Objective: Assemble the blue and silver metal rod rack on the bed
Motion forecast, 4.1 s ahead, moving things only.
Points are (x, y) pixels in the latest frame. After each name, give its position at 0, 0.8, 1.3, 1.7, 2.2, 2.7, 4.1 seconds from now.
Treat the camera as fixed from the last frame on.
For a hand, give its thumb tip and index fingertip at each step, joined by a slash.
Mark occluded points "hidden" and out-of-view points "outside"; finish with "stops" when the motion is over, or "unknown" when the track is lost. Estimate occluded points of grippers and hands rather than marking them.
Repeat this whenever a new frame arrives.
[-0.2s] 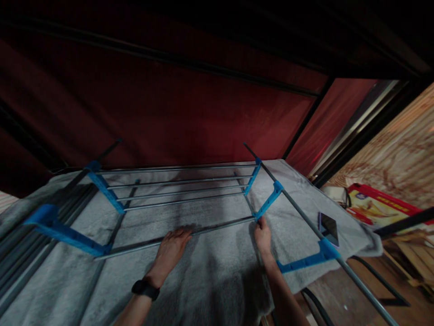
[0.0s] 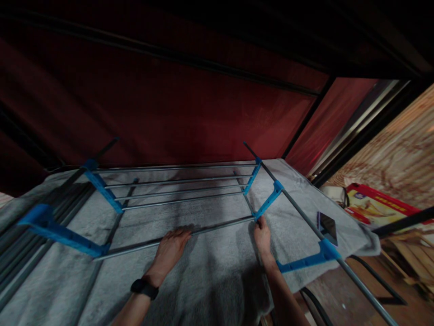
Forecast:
left hand: (188, 237)/(193, 233) (186, 246)/(192, 233) (105, 277)/(101, 262) (97, 271)/(93, 258) (100, 266)/(103, 258) stops
right hand: (256, 226)/(256, 215) (253, 230)/(264, 216) (219, 248)/(215, 233) (181, 251)/(166, 244) (131, 260)/(116, 258) (116, 261)/(107, 256) (116, 257)/(106, 260)

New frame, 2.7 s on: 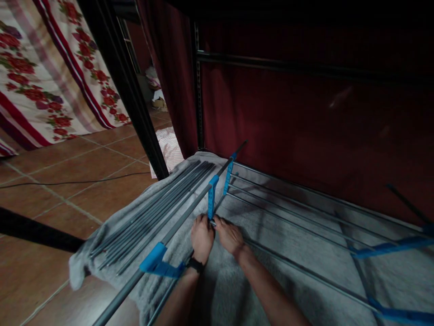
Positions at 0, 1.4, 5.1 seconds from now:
left hand: (207, 224)/(210, 219) (208, 225)/(211, 220) (217, 214)/(215, 214)
right hand: (217, 227)/(212, 219) (218, 224)/(212, 222) (381, 296)/(372, 289)

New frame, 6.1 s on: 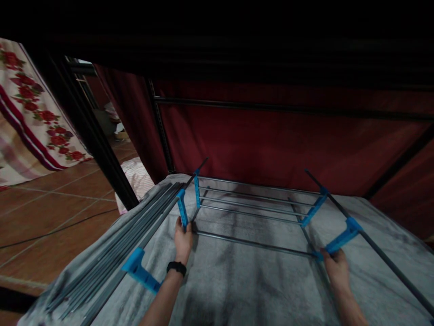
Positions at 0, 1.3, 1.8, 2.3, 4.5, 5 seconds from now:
right hand: (322, 247)/(324, 247) (318, 266)/(316, 255) (320, 265)/(317, 253) (321, 265)/(317, 255) (294, 287)/(287, 268) (296, 287)/(288, 266)

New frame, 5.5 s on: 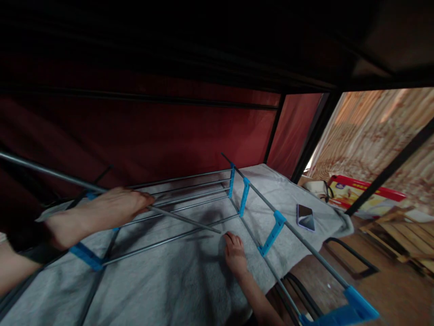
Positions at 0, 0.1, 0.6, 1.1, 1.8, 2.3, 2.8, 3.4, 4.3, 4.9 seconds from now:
silver metal rod: (146, 206) (156, 204) (167, 210) (176, 243) (178, 243) (180, 239) (177, 232) (171, 221) stops
left hand: (150, 206)/(153, 205) (155, 206)/(159, 204) (171, 213)/(178, 211) (172, 245)/(176, 242) (170, 249)/(174, 245) (171, 245)/(174, 242) (172, 237)/(174, 234) (173, 224)/(173, 222) stops

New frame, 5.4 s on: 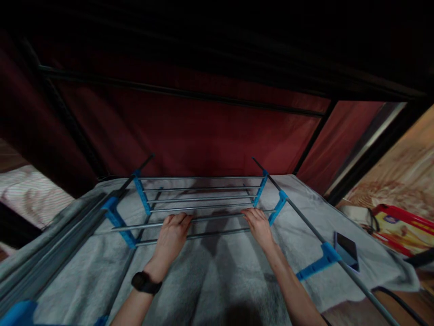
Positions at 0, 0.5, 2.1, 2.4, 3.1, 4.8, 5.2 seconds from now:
silver metal rod: (198, 219) (201, 222) (202, 221) (202, 220) (199, 212) (209, 212) (212, 212)
left hand: (191, 222)/(196, 218) (127, 239)/(117, 234) unknown
right hand: (247, 218)/(241, 214) (248, 222)/(243, 216) (253, 212)/(243, 206) (253, 211)/(244, 206) (293, 200)/(291, 191) (190, 217)/(174, 216) (190, 216)/(176, 219)

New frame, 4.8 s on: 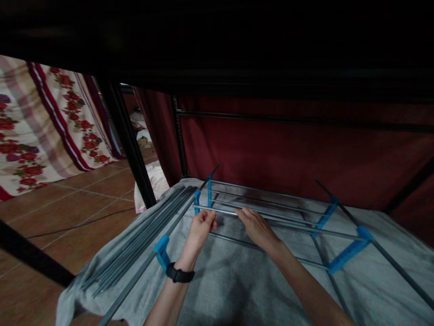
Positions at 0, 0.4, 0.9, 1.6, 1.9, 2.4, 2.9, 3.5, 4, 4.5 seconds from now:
left hand: (217, 208)/(215, 219) (211, 170)/(206, 170) (205, 196)/(199, 193) (205, 191)/(203, 196) (202, 196)/(201, 198) (204, 200)/(202, 198) (199, 205)/(207, 192) (205, 202)/(206, 197) (205, 199)/(205, 197) (203, 192)/(204, 192)
right hand: (246, 220)/(233, 215) (246, 219)/(235, 218) (248, 221)/(234, 214) (248, 217)/(236, 208) (249, 217)/(236, 209) (251, 218)/(237, 210) stops

